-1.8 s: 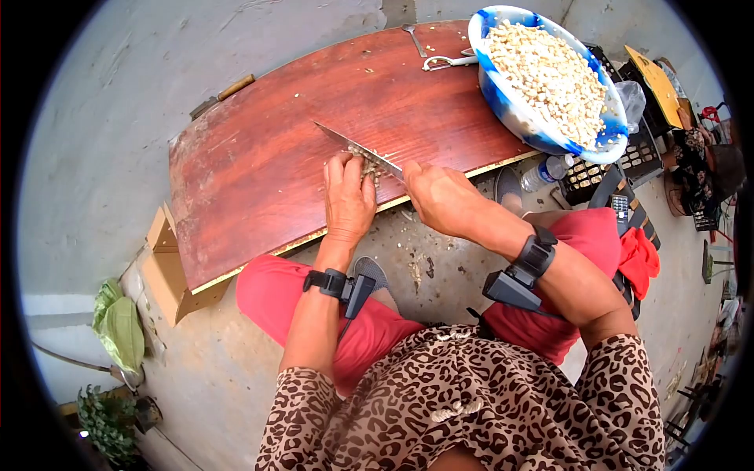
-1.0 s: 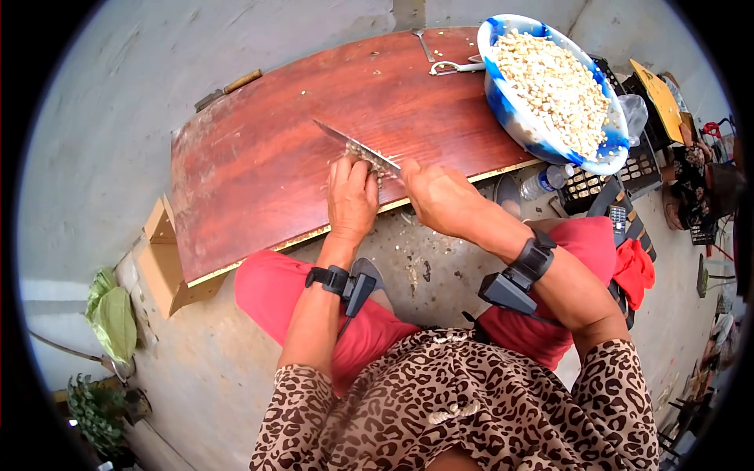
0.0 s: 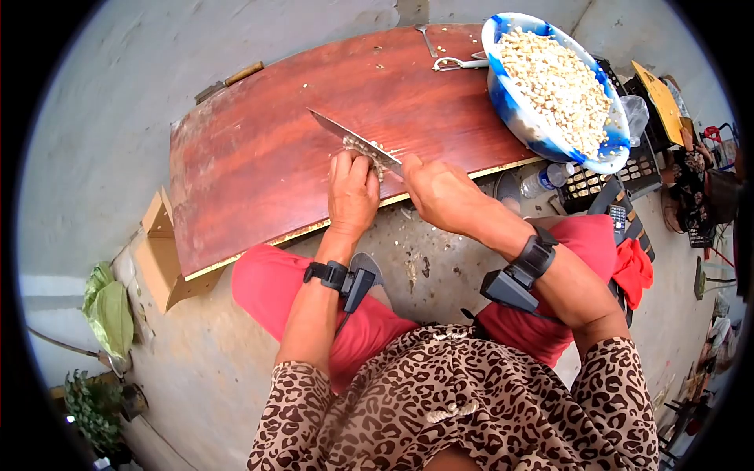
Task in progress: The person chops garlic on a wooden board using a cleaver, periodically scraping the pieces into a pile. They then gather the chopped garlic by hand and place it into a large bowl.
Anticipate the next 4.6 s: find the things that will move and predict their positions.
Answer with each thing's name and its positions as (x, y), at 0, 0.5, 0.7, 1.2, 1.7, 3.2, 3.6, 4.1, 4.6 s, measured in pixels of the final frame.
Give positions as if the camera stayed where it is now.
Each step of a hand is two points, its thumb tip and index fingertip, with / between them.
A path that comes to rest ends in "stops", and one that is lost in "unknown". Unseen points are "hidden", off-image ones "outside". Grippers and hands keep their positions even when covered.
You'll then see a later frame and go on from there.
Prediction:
cleaver with green handle: (365, 147) (365, 149) (361, 148) (364, 154) (364, 158) (356, 159) (356, 164) (356, 168) (356, 172)
left hand: (372, 170)/(370, 163) (372, 171)/(371, 164) (370, 174)/(369, 165) (369, 175)/(368, 167) (367, 174)/(367, 168) (361, 181)/(361, 175) (363, 186)/(362, 177) (358, 191)/(362, 183) (353, 190)/(351, 183)
right hand: (414, 182)/(420, 177) (415, 184)/(418, 179) (414, 186)/(418, 181) (414, 186)/(418, 181) (418, 192)/(416, 183) (410, 193)/(412, 187) (417, 203)/(410, 192) (408, 199)/(410, 192) (408, 206)/(410, 200)

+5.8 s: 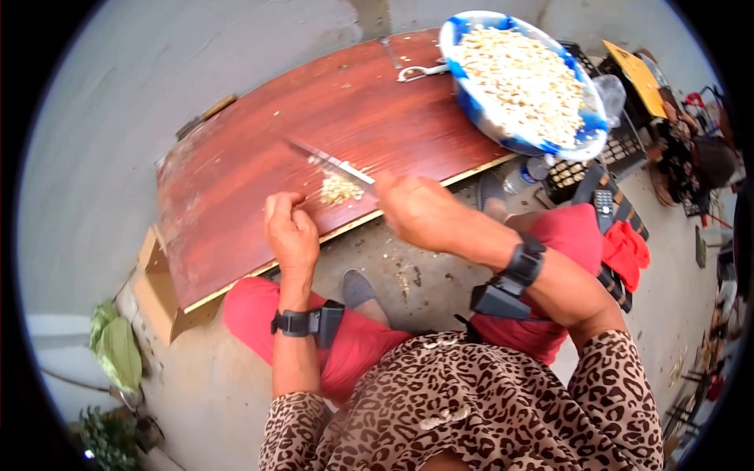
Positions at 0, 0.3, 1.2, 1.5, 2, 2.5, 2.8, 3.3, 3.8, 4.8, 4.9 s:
cleaver with green handle: (339, 168) (336, 163) (341, 168) (342, 169) (343, 152) (343, 175) (340, 175) (366, 154) (354, 176) (362, 173) (363, 170)
left hand: (295, 209)/(300, 200) (303, 205)/(309, 196) (323, 182)/(317, 178) (329, 166)/(317, 159) (335, 192)/(335, 183) (330, 197)/(327, 187) (338, 200)/(331, 186) (351, 200)/(321, 170) (357, 203)/(324, 166) (345, 197)/(325, 172) (344, 198)/(325, 172)
right hand: (388, 204)/(393, 196) (392, 194)/(396, 191) (389, 195)/(396, 192) (388, 205)/(398, 195) (388, 192)/(399, 182) (401, 208)/(397, 197) (399, 209)/(393, 196) (410, 193)/(403, 176) (405, 218)/(396, 197) (399, 226)/(398, 210) (398, 225)/(396, 208)

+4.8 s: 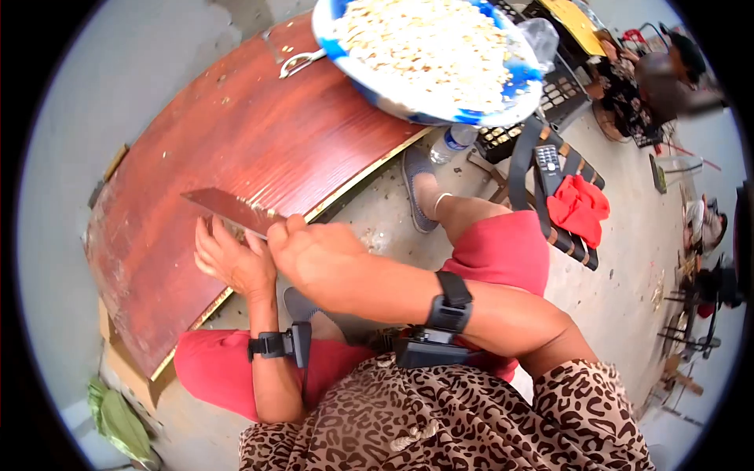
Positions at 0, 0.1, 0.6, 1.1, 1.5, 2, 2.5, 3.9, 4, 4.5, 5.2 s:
cleaver with green handle: (242, 213) (240, 211) (238, 212) (237, 212) (245, 210) (240, 208) (238, 208) (236, 218) (243, 219) (226, 202) (202, 219)
small pile of chopped garlic: (242, 233) (241, 232) (236, 225) (236, 222) hidden hidden hidden (234, 211) (234, 211) (234, 211) (228, 221)
left hand: (245, 231)/(215, 214) (245, 232)/(215, 214) (244, 224)/(212, 212) (246, 221)/(213, 213) (242, 225)/(209, 217) (246, 226)/(208, 217) (242, 226)/(209, 215) (244, 224)/(213, 217) (245, 224)/(214, 216) (232, 228)/(197, 226) (191, 227)/(191, 228)
right hand: (298, 261)/(292, 242) (297, 260)/(289, 241) (293, 266)/(284, 241) (286, 267)/(276, 248) (285, 267)/(278, 246) (280, 261)/(277, 244) (293, 265)/(282, 243) (303, 259)/(293, 238) (303, 254)/(295, 233) (277, 231)/(285, 221) (266, 257)/(273, 238)

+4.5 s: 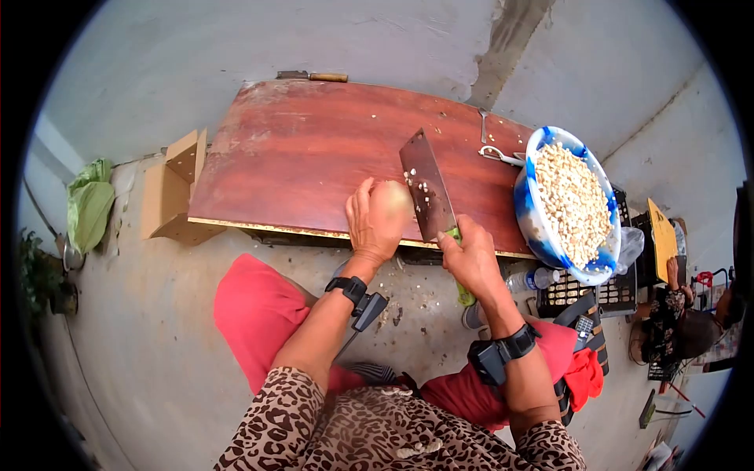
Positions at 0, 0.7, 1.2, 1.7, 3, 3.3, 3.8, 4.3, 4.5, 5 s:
cleaver with green handle: (429, 191) (426, 184) (417, 175) (393, 192) (435, 210) (474, 221) (459, 207) (458, 214) (438, 216) (451, 201)
small pile of chopped garlic: (403, 198) (388, 199) hidden hidden hidden (398, 201) (398, 201) (398, 201) (408, 208) (420, 202)
left hand: (406, 206)/(381, 181) (374, 176)/(371, 177) (349, 162)/(409, 155) (338, 170)/(385, 155) (358, 161)/(385, 156) (361, 151)/(380, 158) (404, 178)/(389, 163) (391, 174)/(377, 166) (412, 192)/(403, 178) (424, 215)/(423, 196)
right hand: (441, 233)/(449, 233) (442, 238)/(448, 234) (452, 216)/(441, 223) (433, 226)/(425, 234) (466, 236)/(464, 246) (495, 243)/(495, 253) (469, 239)/(469, 244) (454, 245)/(457, 248) (437, 249)/(438, 249) (449, 249)/(456, 245)

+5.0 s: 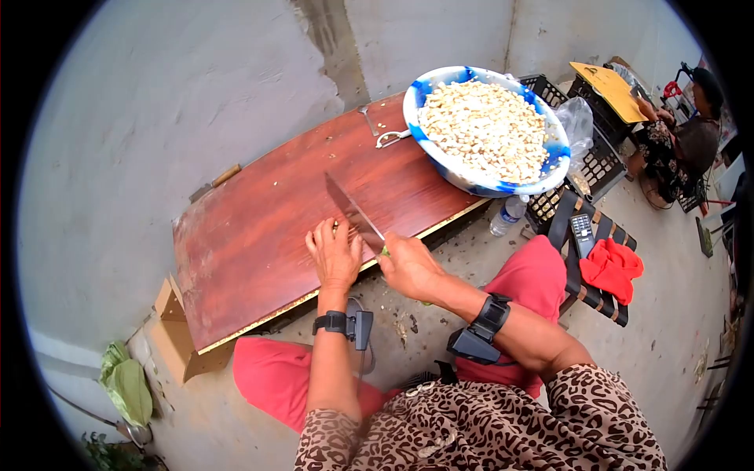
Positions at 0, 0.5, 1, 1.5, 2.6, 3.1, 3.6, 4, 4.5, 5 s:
cleaver with green handle: (357, 218) (380, 195) (363, 200) (349, 204) (348, 209) (343, 208) (350, 209) (336, 216) stops
small pile of chopped garlic: (348, 230) (340, 233) (333, 237) (325, 240) stops
left hand: (357, 238)/(346, 223) (322, 194)/(316, 192) (481, 152)/(478, 131) (495, 167)/(492, 144) (516, 163)/(523, 150) (512, 177)/(516, 175) (509, 176)/(506, 160) (507, 184)/(497, 176) (515, 181)/(507, 178) (512, 182)/(507, 179)
right hand: (382, 258)/(388, 249) (406, 236)/(413, 232) (400, 258)/(393, 251) (377, 266)/(365, 262) (370, 265)/(359, 259) (363, 261)/(352, 253) (369, 258)/(356, 249) (353, 263)/(342, 251) (357, 261)/(345, 248) (365, 274)/(353, 257)

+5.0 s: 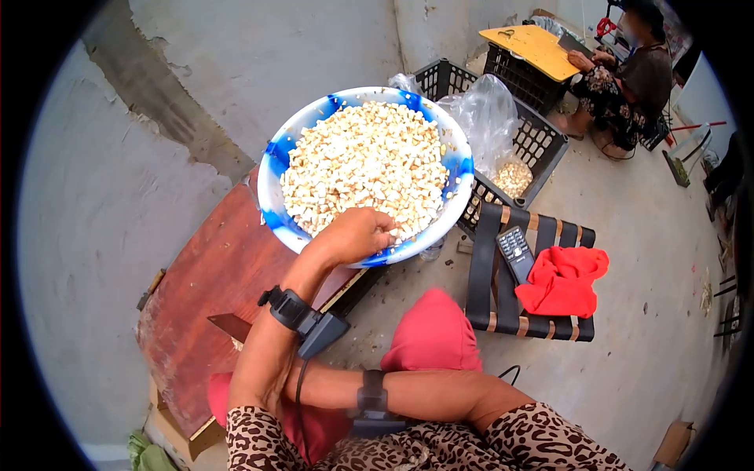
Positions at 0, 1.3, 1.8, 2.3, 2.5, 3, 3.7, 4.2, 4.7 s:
cleaver with green handle: (232, 326) (230, 332) (248, 342) (242, 378) (241, 358) (244, 319) (245, 329) (239, 331) (240, 319)
small pile of chopped garlic: (237, 343) (237, 343) (237, 343) (237, 343) (237, 343) (239, 329) (243, 308) stops
handful of garlic pieces: hidden (262, 206) (190, 326) (176, 355) (194, 351) (238, 328) (245, 331) (243, 331) (247, 339)
left hand: (390, 240)/(387, 235) (241, 183)/(262, 181) (176, 310)/(184, 305) (160, 346)/(168, 342) (181, 340)/(187, 339) (244, 330)/(234, 324) (252, 338)/(235, 325) (250, 338)/(239, 327) (263, 346)/(237, 329)
right hand: (266, 376)/(257, 357) (284, 383)/(280, 372) (277, 369)/(274, 354) (276, 399)/(275, 387) (275, 382)/(277, 372) (278, 347)/(282, 340) (282, 357)/(284, 349) (276, 350)/(275, 342) (276, 345)/(277, 334)

